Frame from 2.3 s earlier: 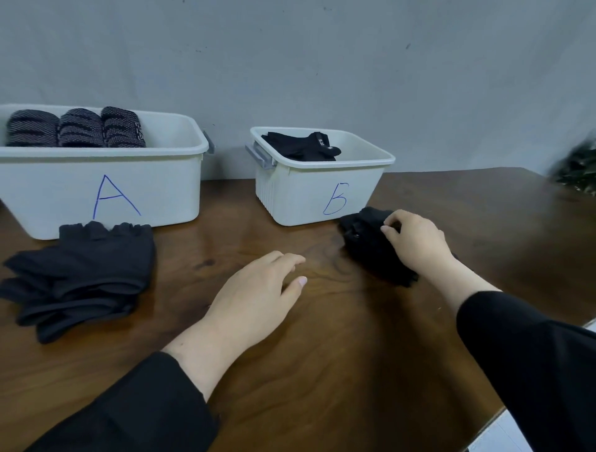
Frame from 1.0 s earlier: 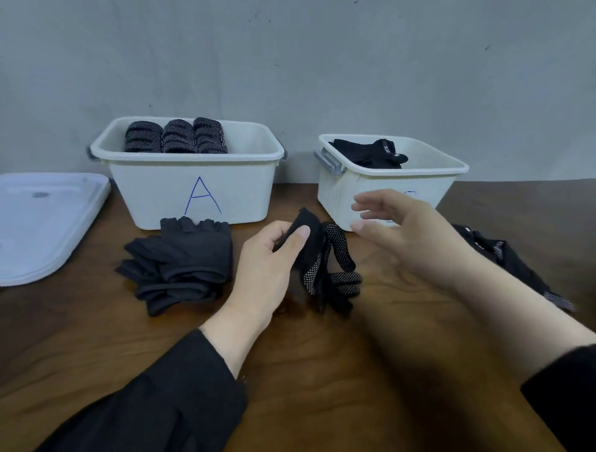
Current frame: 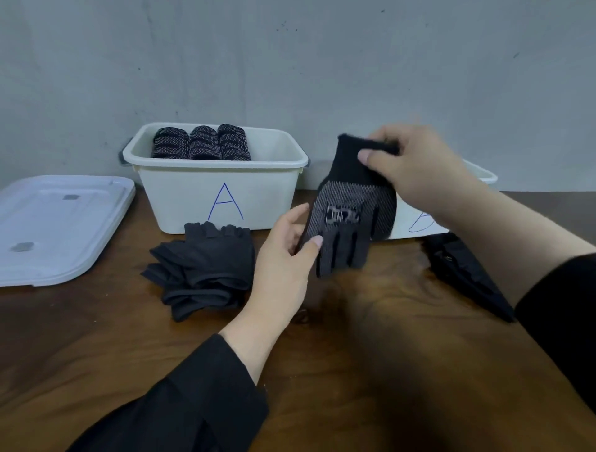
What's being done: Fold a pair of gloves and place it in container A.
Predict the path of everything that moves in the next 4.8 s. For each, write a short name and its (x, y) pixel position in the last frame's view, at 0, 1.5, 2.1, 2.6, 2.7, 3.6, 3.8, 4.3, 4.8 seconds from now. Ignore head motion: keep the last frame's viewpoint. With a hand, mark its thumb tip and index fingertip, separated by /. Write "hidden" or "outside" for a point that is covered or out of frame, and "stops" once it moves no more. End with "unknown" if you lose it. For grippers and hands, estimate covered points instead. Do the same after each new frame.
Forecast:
black dotted knit glove: (352, 207) (336, 284) stops
black dotted knit glove: hidden outside (553, 303) (557, 244) (541, 256) (375, 264) (386, 267) (400, 218) (349, 174)
left hand: (315, 236)/(309, 206) (427, 304)/(427, 294) (454, 306)/(456, 296) (450, 285)/(453, 258) (444, 272)/(440, 234) (351, 242)/(366, 250) (350, 233)/(376, 233) (302, 233)/(315, 244) (281, 232)/(291, 243)
right hand: (361, 153)/(362, 160) (506, 262)/(497, 255) (528, 268)/(531, 275) (580, 207)/(583, 193) (535, 208)/(538, 196) (397, 225)/(397, 228) (372, 239)/(362, 238) (403, 177)/(398, 178) (368, 141)/(361, 145)

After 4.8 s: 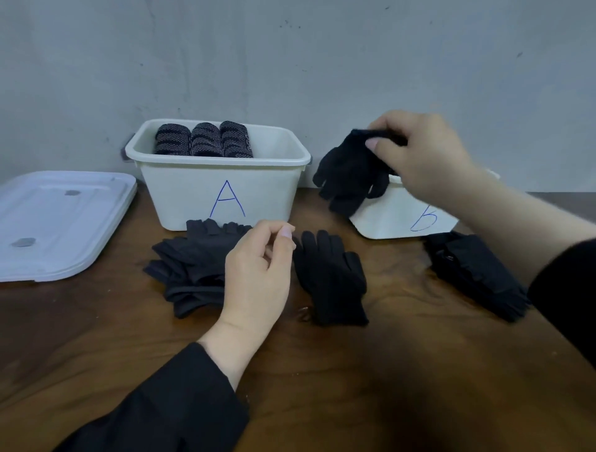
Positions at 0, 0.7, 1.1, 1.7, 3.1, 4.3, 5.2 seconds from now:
black dotted knit glove: (332, 278) (332, 278) (332, 278) (332, 278) (338, 275) (328, 267) (336, 266)
black dotted knit glove: (354, 172) (331, 268) (339, 274) (334, 272) (335, 261) (327, 258) (338, 263)
left hand: (284, 230)/(294, 241) (341, 300)/(332, 291) (336, 279)/(331, 263) (337, 283)/(332, 258) (332, 282)/(328, 291) (327, 288)/(314, 273) (324, 262)/(320, 247)
right hand: (372, 139)/(365, 144) (361, 291)/(350, 287) (347, 247)/(337, 239) (347, 244)/(335, 251) (348, 294)/(344, 283) (342, 289)/(330, 267) (344, 261)/(340, 250)

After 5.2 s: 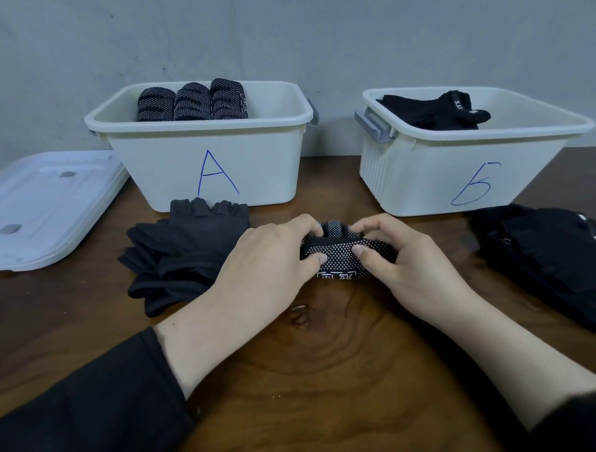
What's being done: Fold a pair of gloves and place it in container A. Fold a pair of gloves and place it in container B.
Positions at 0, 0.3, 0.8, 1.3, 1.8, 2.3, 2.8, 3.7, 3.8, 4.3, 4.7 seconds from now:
black dotted knit glove: (340, 256) (336, 256) (335, 252) (350, 270) (347, 274) (365, 277) (305, 191) (142, 100) (140, 100) (138, 105) (138, 105)
black dotted knit glove: (340, 253) (336, 254) (334, 249) (350, 269) (348, 273) (365, 276) (307, 189) (159, 100) (158, 101) (156, 106) (156, 106)
left hand: (328, 249)/(324, 230) (315, 251)/(320, 252) (327, 267)/(320, 248) (330, 250)/(331, 237) (330, 254)/(333, 254) (327, 257)/(324, 252) (132, 138)/(147, 132) (94, 143)/(90, 107) (94, 143)/(91, 108) (93, 141)/(92, 108) (195, 165)/(214, 145)
right hand: (354, 248)/(350, 234) (351, 249)/(343, 251) (345, 265)/(337, 242) (360, 259)/(352, 261) (356, 258)/(343, 255) (338, 275)/(326, 257) (296, 187)/(299, 185) (146, 104)/(170, 96) (140, 93)/(154, 72) (124, 51)/(129, 42) (325, 187)/(320, 183)

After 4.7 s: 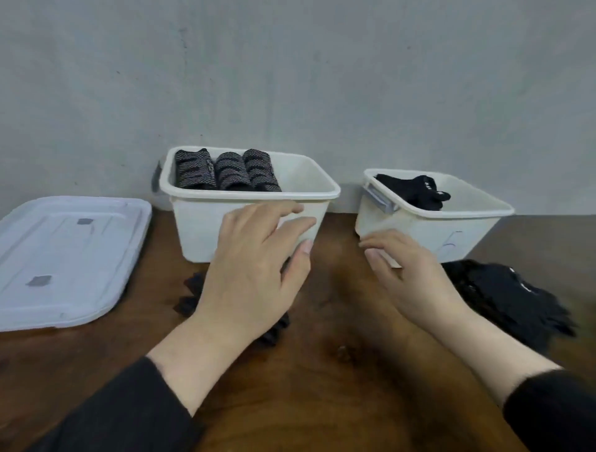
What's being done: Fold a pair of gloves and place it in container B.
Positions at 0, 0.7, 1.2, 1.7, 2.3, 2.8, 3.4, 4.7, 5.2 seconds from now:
black fingerless glove: (512, 296) (512, 296) (522, 295) (591, 257) (404, 280) (346, 302) (336, 253) (239, 284) (239, 284)
black fingerless glove: hidden hidden hidden (471, 285) (471, 285) (471, 285) (471, 285) (471, 285) (481, 268)
left hand: (302, 240)/(306, 223) (437, 316)/(433, 297) (438, 319)/(432, 300) (446, 302)/(440, 281) (383, 294)/(369, 265) (282, 316)/(271, 301) (197, 265)/(210, 262) (452, 325)/(442, 312) (449, 314)/(440, 300)
right hand: (370, 252)/(360, 247) (495, 307)/(502, 286) (510, 303)/(503, 306) outside (431, 234)/(418, 249) (345, 344)/(332, 322) (366, 243)/(355, 248) (470, 311)/(479, 290) (533, 276)/(523, 269)

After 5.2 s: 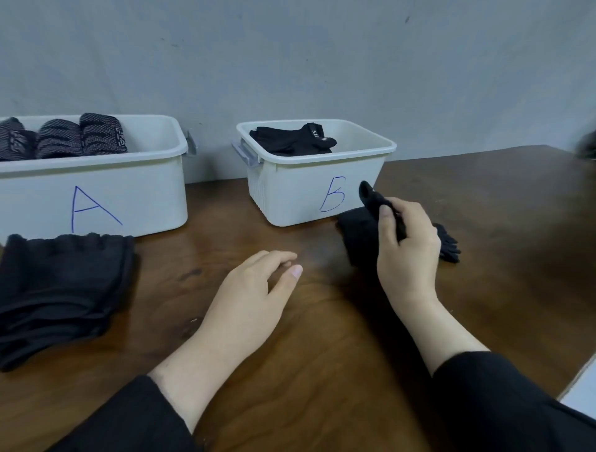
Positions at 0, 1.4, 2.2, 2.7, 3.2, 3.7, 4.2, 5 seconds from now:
black fingerless glove: (67, 275) (67, 275) (67, 275) (67, 271) (97, 199) (204, 239) (206, 244) (212, 257)
black fingerless glove: (384, 212) (240, 243) (212, 258) (193, 263) (193, 263) (193, 263) (193, 263) (237, 278)
left hand: (296, 263)/(299, 251) (140, 260)/(154, 249) (71, 321)/(78, 287) (51, 308)/(66, 276) (1, 182)/(39, 183) (178, 248)/(188, 224) (186, 249)/(176, 279) (232, 294)/(236, 266)
right hand: (389, 209)/(383, 204) (260, 233)/(255, 228) (216, 302)/(209, 267) (213, 299)/(199, 263) (206, 287)/(204, 259) (230, 230)/(210, 219) (232, 230)/(230, 210) (228, 251)/(258, 264)

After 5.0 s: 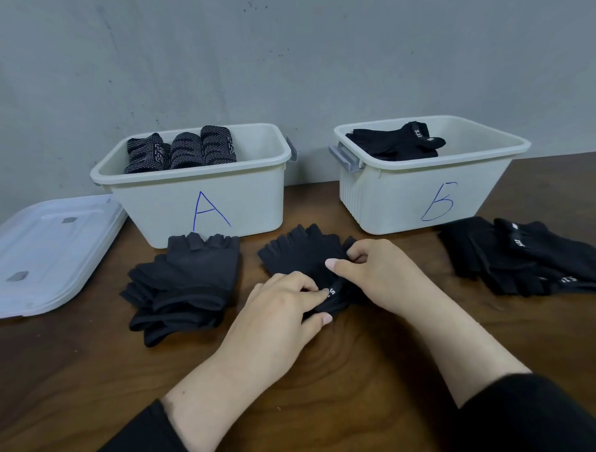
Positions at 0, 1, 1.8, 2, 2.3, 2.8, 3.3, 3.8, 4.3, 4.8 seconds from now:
black fingerless glove: (307, 263) (310, 235) (356, 236) (375, 205) (458, 59) (392, 128) (381, 141) (395, 135) stops
black fingerless glove: (337, 289) (334, 254) (374, 256) (399, 224) (475, 91) (406, 146) (396, 154) (402, 149) stops
black fingerless glove: (545, 248) (545, 248) (545, 248) (545, 248) (545, 248) (545, 248) (545, 248) (545, 248) (550, 248) outside
left hand: (333, 305)/(335, 275) (310, 249)/(305, 222) (331, 263)/(326, 215) (332, 232)/(317, 198) (320, 220)/(320, 202) (314, 217)/(313, 202) (317, 219)/(317, 206) (386, 259)/(385, 243) (463, 290)/(456, 271) (457, 286)/(453, 263)
right hand: (326, 259)/(355, 275) (340, 228)/(338, 202) (373, 220)/(357, 224) (395, 194)/(383, 192) (474, 48)/(473, 47) (400, 123)/(425, 116) (373, 119)/(375, 138) (516, 192)/(506, 202) (523, 257)/(540, 235) outside

